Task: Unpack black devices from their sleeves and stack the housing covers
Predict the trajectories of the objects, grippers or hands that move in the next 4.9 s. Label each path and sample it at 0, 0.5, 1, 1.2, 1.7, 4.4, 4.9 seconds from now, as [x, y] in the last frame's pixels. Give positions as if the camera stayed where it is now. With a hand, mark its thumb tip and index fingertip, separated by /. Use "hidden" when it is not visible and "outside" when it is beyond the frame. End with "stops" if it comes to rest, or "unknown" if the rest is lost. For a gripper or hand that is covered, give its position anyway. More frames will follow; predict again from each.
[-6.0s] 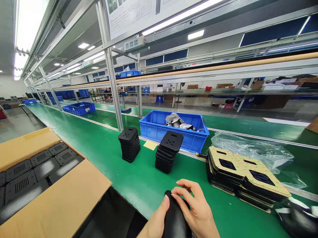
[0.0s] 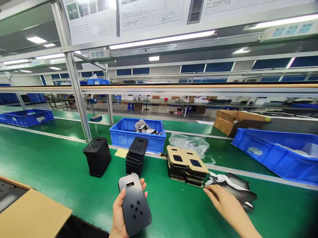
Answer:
black plastic housing cover: [135, 204] [146, 159] [141, 144] [140, 144] [118, 146] [112, 146] [115, 137]
stack of black housing covers: [136, 157] [136, 157] [136, 157] [135, 160] [112, 163] stops
left hand: [126, 188]/[137, 180] [116, 167]/[122, 161] [121, 165]/[120, 163] [124, 160]/[127, 160] unknown
right hand: [199, 191]/[202, 194] [151, 163]/[150, 160] [149, 147]/[147, 149] [146, 155]/[141, 158] [121, 158]/[115, 161] unknown

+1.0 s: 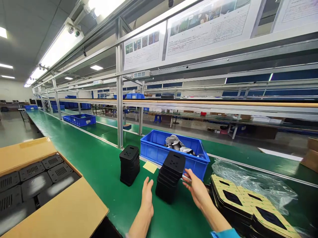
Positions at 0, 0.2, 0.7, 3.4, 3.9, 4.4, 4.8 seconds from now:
black plastic housing cover: [174, 162] [174, 162] [149, 158] [146, 158] [150, 148] outside outside
stack of black housing covers: [169, 180] [169, 180] [144, 175] [156, 175] stops
left hand: [151, 179]/[149, 177] [154, 176]/[157, 177] unknown
right hand: [186, 169]/[183, 170] [181, 178]/[174, 179] [151, 172]/[145, 174] unknown

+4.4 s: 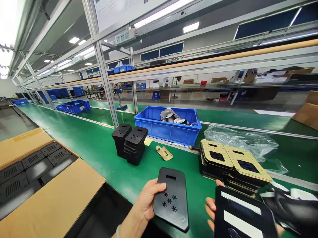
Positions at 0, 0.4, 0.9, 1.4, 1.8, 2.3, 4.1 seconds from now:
black plastic housing cover: [171, 197] [176, 217] [164, 213] [163, 214] hidden hidden hidden
black Mantis faceplate: hidden [199, 211] [180, 218] [179, 219] [180, 217] [181, 215] [186, 205]
left hand: [167, 185]/[171, 184] [159, 185]/[185, 203] [160, 189]/[186, 200] [159, 189]/[191, 202] [160, 188]/[195, 201] [164, 192]/[163, 175] [175, 209]/outside

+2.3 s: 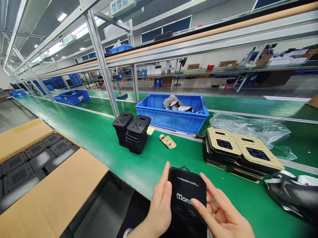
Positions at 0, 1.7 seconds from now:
black Mantis faceplate: [187, 204] [191, 193]
left hand: [169, 182]/[168, 165] [181, 197]/[185, 225]
right hand: [195, 197]/[202, 174] [208, 204]/[195, 198]

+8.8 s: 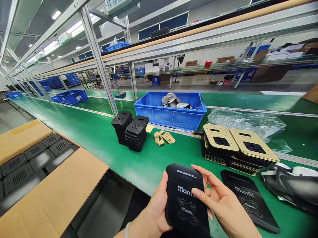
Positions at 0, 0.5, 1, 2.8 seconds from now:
black Mantis faceplate: [187, 200] [187, 202] [188, 202] [199, 189]
left hand: [164, 172]/[197, 185] [164, 172]/[200, 188] [167, 173]/[195, 184] [187, 201]/[190, 214]
right hand: [193, 183]/[192, 167] [190, 185]/[192, 167] [192, 188]/[192, 169] [218, 206]/[204, 192]

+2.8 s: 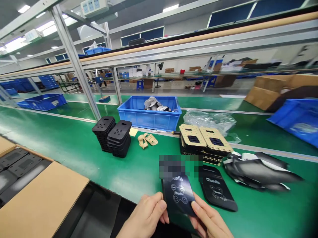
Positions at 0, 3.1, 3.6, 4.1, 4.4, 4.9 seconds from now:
black Mantis faceplate: [177, 187] [208, 184] stops
black plastic housing cover: [120, 130] [122, 127] [129, 129] [161, 195] [162, 202] [153, 201]
black Mantis faceplate: hidden hidden hidden [218, 187] [185, 194] [170, 203]
left hand: [167, 201]/[170, 214] [130, 131]/[123, 120] [137, 138]/[121, 123] [156, 184]/[167, 188] [152, 179]/[182, 193] [150, 180]/[178, 188]

